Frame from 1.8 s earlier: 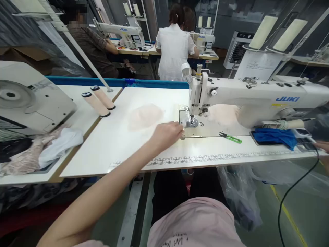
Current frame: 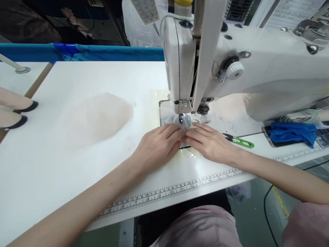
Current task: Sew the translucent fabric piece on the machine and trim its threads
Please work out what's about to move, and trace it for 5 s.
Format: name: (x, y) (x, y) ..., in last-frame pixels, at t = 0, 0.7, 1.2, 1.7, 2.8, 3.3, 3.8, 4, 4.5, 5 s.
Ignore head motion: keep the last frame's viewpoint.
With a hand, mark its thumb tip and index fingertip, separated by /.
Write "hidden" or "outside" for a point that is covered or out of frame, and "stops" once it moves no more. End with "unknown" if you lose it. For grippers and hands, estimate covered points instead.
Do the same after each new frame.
small translucent fabric piece: (181, 128) (179, 126) (179, 125) (178, 124) (178, 124) (178, 124) (177, 124) stops
right hand: (191, 142)/(184, 142) (196, 130)/(186, 125) (196, 129)/(187, 126) (196, 128)/(189, 128) (196, 129)/(189, 128) (197, 129)/(188, 127) (197, 129)/(190, 127) (199, 128)/(190, 127) (201, 127)/(189, 126) (196, 131)/(183, 127)

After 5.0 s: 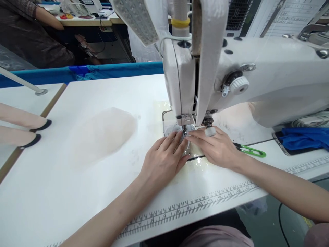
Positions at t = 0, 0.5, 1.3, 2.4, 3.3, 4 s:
small translucent fabric piece: (182, 132) (181, 134) (182, 139) (183, 133) stops
left hand: (187, 153)/(189, 140) (186, 153)/(188, 145) (180, 146)/(184, 134) (185, 155)/(192, 145) (185, 153)/(192, 142) (184, 154)/(189, 144)
right hand: (202, 141)/(188, 138) (197, 142)/(190, 140) (192, 135)/(189, 136) (195, 153)/(190, 146) stops

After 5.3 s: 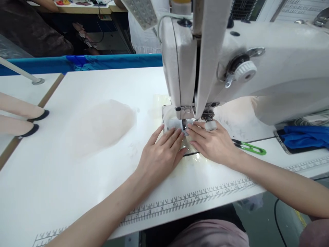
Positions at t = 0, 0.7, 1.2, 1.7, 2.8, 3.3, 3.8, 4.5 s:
small translucent fabric piece: (181, 127) (180, 125) (167, 127) (165, 147) (161, 160) (155, 161) (154, 166) (164, 178)
left hand: (185, 148)/(185, 135) (182, 141)/(181, 126) (155, 132)/(158, 119) (161, 138)/(159, 141) (154, 150)/(166, 142) (163, 175)/(171, 155) (159, 160)/(158, 175) (166, 179)/(161, 183)
right hand: (191, 140)/(186, 130) (194, 139)/(191, 130) (197, 142)/(191, 138) (170, 158)/(170, 146) (173, 174)/(178, 171) (173, 176)/(176, 176) (169, 179)/(175, 175) (188, 169)/(181, 176)

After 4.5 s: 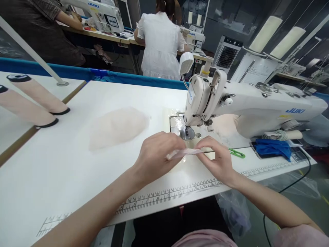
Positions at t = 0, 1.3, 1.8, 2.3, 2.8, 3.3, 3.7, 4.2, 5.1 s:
small translucent fabric piece: (185, 152) (190, 155) (191, 155) (190, 154) (191, 154) (190, 153) (189, 153) (190, 152) (198, 154)
left hand: (188, 151)/(185, 152) (186, 155)/(185, 165) (186, 155)/(186, 163) (185, 157)/(185, 165) (185, 155)/(186, 160) (184, 153)/(185, 159) (186, 154)/(188, 158) (186, 152)/(188, 152) (189, 152)/(189, 158)
right hand: (198, 150)/(195, 151) (192, 159)/(190, 158) (194, 158)/(193, 157) (192, 158)/(191, 157) (195, 160)/(195, 161) (194, 159)/(194, 161) (191, 156)/(190, 156) (194, 157)/(195, 161) (250, 159)/(240, 148)

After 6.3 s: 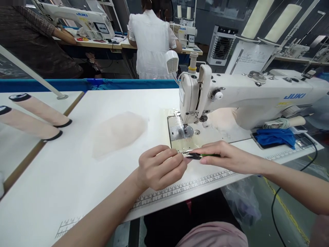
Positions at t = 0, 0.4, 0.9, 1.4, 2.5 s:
small translucent fabric piece: (186, 157) (186, 157) (187, 157) (188, 155) (181, 144)
green thread snips: (202, 156) (200, 156) (201, 156) (205, 153) (202, 146)
left hand: (186, 158)/(184, 164) (186, 158)/(184, 164) (187, 158)/(183, 164) (187, 157)/(186, 163) (183, 139)/(183, 147)
right hand: (201, 162)/(186, 155) (200, 162)/(186, 156) (200, 160)/(186, 154) (195, 175)/(188, 151) (185, 154)/(192, 154)

